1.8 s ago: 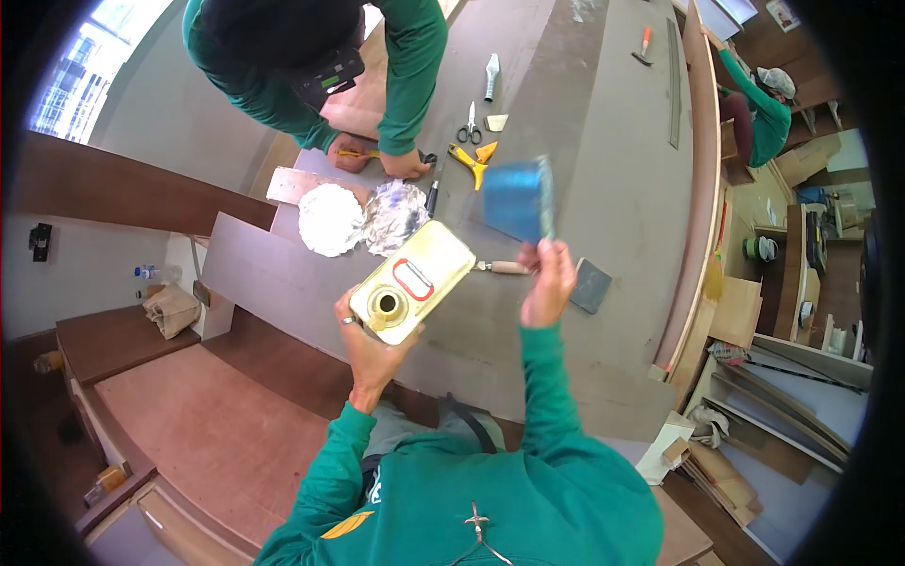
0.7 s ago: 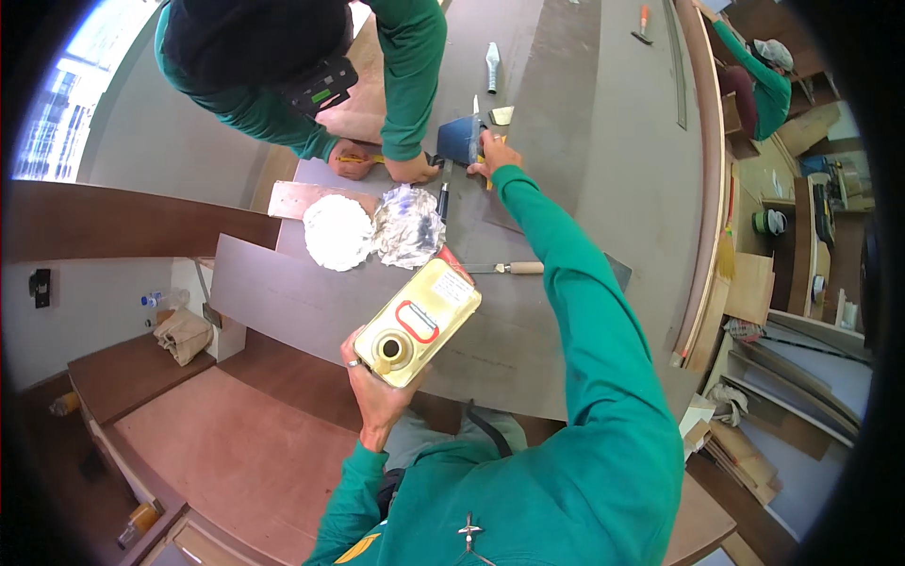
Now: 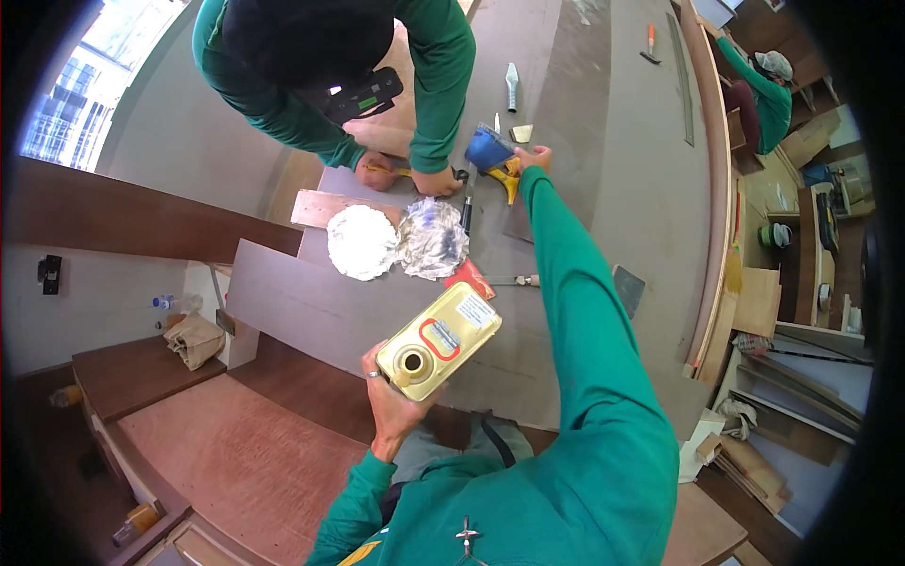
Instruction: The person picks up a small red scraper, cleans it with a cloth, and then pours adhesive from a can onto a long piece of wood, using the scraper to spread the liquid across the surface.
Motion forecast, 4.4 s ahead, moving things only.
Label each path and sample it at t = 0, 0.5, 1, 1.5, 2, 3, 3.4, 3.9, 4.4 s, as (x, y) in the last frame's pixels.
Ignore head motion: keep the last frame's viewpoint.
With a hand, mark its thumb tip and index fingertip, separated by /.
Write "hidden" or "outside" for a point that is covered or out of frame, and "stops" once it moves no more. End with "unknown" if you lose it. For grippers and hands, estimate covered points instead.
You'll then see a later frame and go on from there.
black and gold adhesive can: (438, 341) (441, 345) (471, 357) (478, 442) (511, 445) (698, 436) (715, 470) (713, 489) (715, 475)
long grey laminate strip: (474, 379) (474, 379) (468, 388) (442, 345) (447, 328) (495, 329) stops
left hand: (443, 381)/(391, 344) (449, 387)/(396, 349) (460, 397)/(420, 344) (448, 459)/(443, 402) (479, 463)/(471, 416) (686, 500)/(702, 447) (596, 466)/(599, 410) (474, 410)/(460, 386) (450, 410)/(442, 401)
right hand: (521, 152)/(536, 149) (523, 145)/(527, 146) (547, 350)/(537, 349) (593, 441)/(573, 447) (600, 391)/(587, 391) (677, 469)/(677, 449) (708, 510)/(711, 499) (692, 524)/(698, 512) (693, 514)/(698, 496)

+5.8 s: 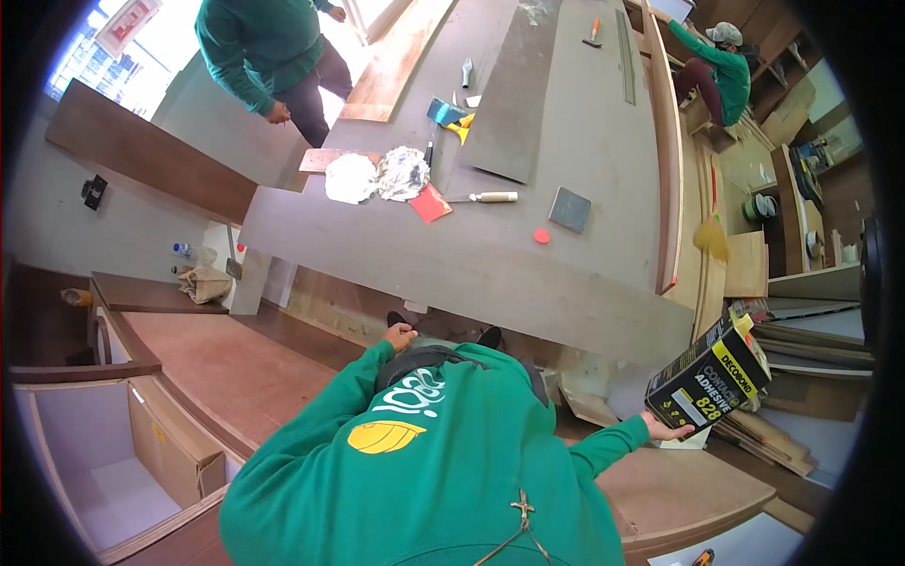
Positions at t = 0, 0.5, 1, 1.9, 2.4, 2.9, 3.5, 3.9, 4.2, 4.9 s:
black and gold adhesive can: (708, 376) (710, 383) (708, 383) (701, 393) (709, 397) (710, 398) (714, 395) (719, 394) (723, 395) (727, 392)
right hand: (694, 427)/(697, 412) (698, 435)/(700, 420) (697, 433)/(697, 415) (703, 434)/(704, 427) (715, 428)/(717, 438) (721, 425)/(724, 435) (727, 421)/(731, 436) (733, 419)/(737, 432) (736, 416)/(743, 430) (742, 410)/(750, 428)

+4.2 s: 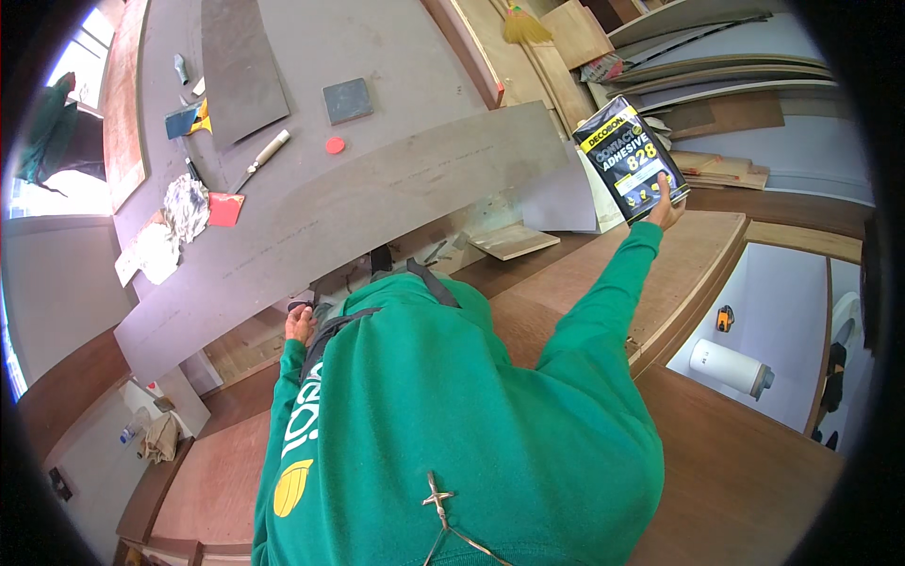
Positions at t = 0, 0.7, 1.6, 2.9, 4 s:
black and gold adhesive can: (631, 161) (633, 156) (597, 168) (351, 181) (388, 214)
left hand: (306, 306)/(304, 303) (310, 310)/(307, 307) (305, 308)/(302, 305) (253, 310)/(254, 303) (378, 240)/(344, 228)
right hand: (660, 175)/(677, 183) (663, 167)/(682, 177) (638, 182)/(659, 176) (402, 163)/(405, 133) (454, 215)/(441, 206)

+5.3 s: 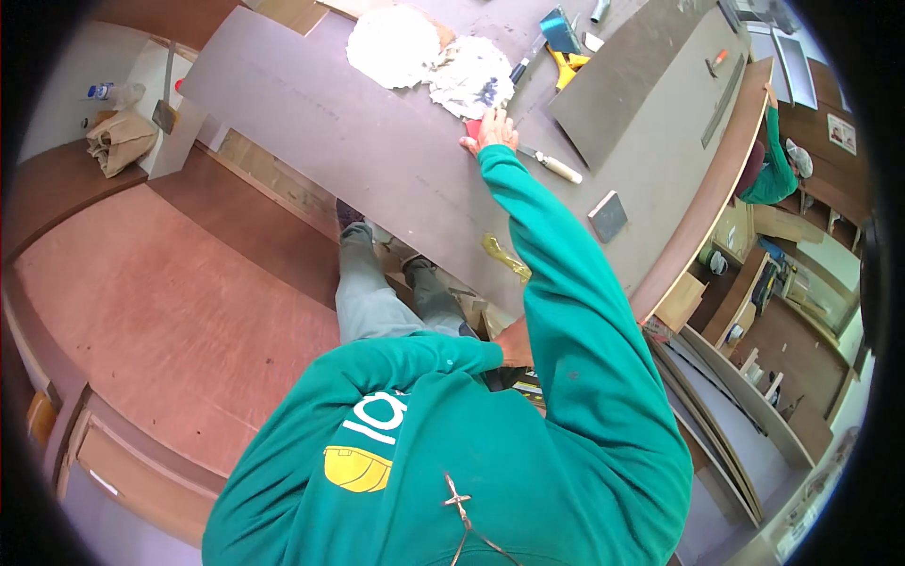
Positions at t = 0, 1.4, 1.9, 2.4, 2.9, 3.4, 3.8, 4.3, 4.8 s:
black and gold adhesive can: (526, 385) (559, 367) (628, 298) (620, 222) (611, 215) (608, 213) (603, 207) stops
small red scraper: (475, 130) (599, 315) (684, 407) (599, 380) (574, 396) (578, 400) (600, 381) (604, 360) (598, 365)
long grey laminate strip: (417, 187) (417, 187) (417, 187) (417, 187) (417, 187) (417, 187) (417, 187) (417, 187) (475, 223)
left hand: (560, 364)/(549, 318) (552, 381)/(548, 331) (609, 332)/(615, 277) (604, 241)/(604, 191) (591, 230)/(597, 185) (585, 232)/(596, 191) (578, 221)/(584, 185) (479, 292)/(449, 284) (515, 296)/(496, 291)
right hand: (464, 140)/(490, 116) (611, 321)/(602, 310) (683, 419)/(689, 410) (603, 387)/(602, 381) (578, 401)/(578, 397) (582, 406)/(581, 401) (597, 387)/(602, 383) (603, 369)/(607, 358) (598, 374)/(599, 364)

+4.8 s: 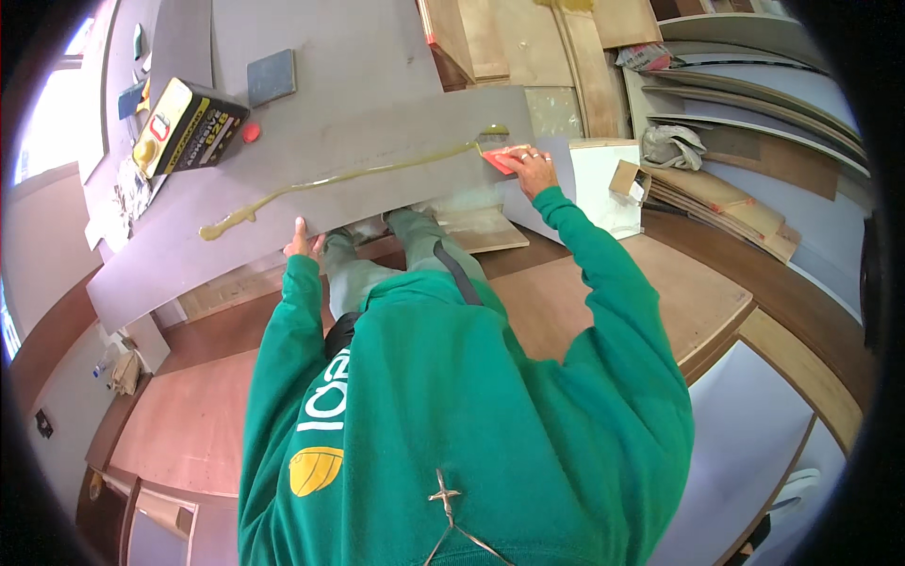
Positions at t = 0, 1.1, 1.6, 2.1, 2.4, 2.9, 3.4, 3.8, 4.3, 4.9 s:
small red scraper: (503, 158) (504, 108) (507, 104) (506, 102) (508, 106) (524, 104) (536, 102) (520, 99) (510, 104) (483, 107)
long grey laminate strip: (311, 181) (314, 195) stops
right hand: (523, 167)/(502, 157) (520, 115)/(502, 103) (522, 114)/(504, 101) (517, 113)/(499, 99) (524, 116)/(505, 104) (541, 111)/(523, 97) (551, 112)/(537, 96) (541, 109)/(524, 93) (527, 114)/(510, 98) (499, 118)/(487, 103)

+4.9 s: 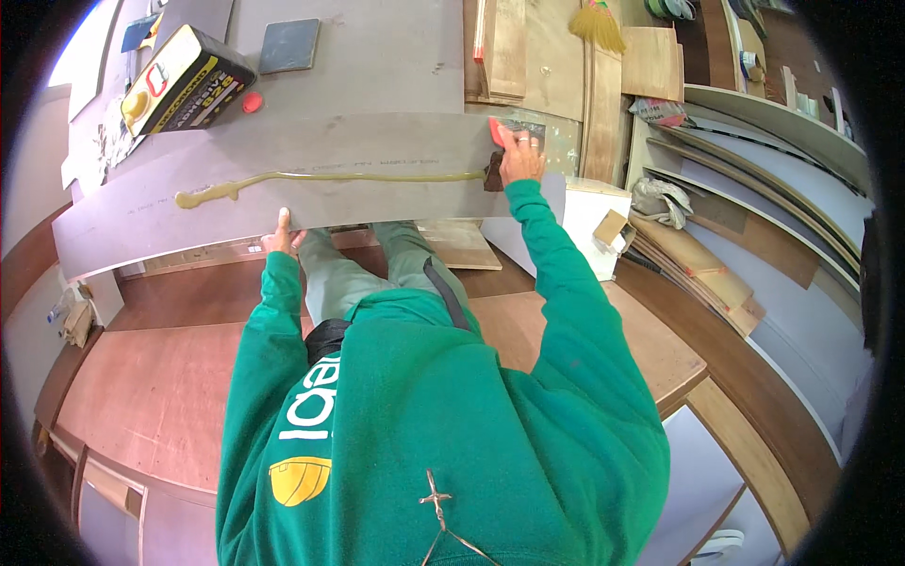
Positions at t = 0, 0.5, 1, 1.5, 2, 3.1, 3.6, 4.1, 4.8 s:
small red scraper: (498, 133) (509, 134) (454, 151) (514, 113) (502, 144) (541, 167) (520, 149) (525, 201) (533, 211)
right hand: (511, 148)/(503, 130) (525, 150)/(518, 131) (472, 163)/(455, 150) (525, 113)/(519, 106) (523, 156)/(505, 141) (560, 176)/(546, 164) (541, 157)/(524, 145) (543, 211)/(530, 198) (547, 222)/(534, 209)

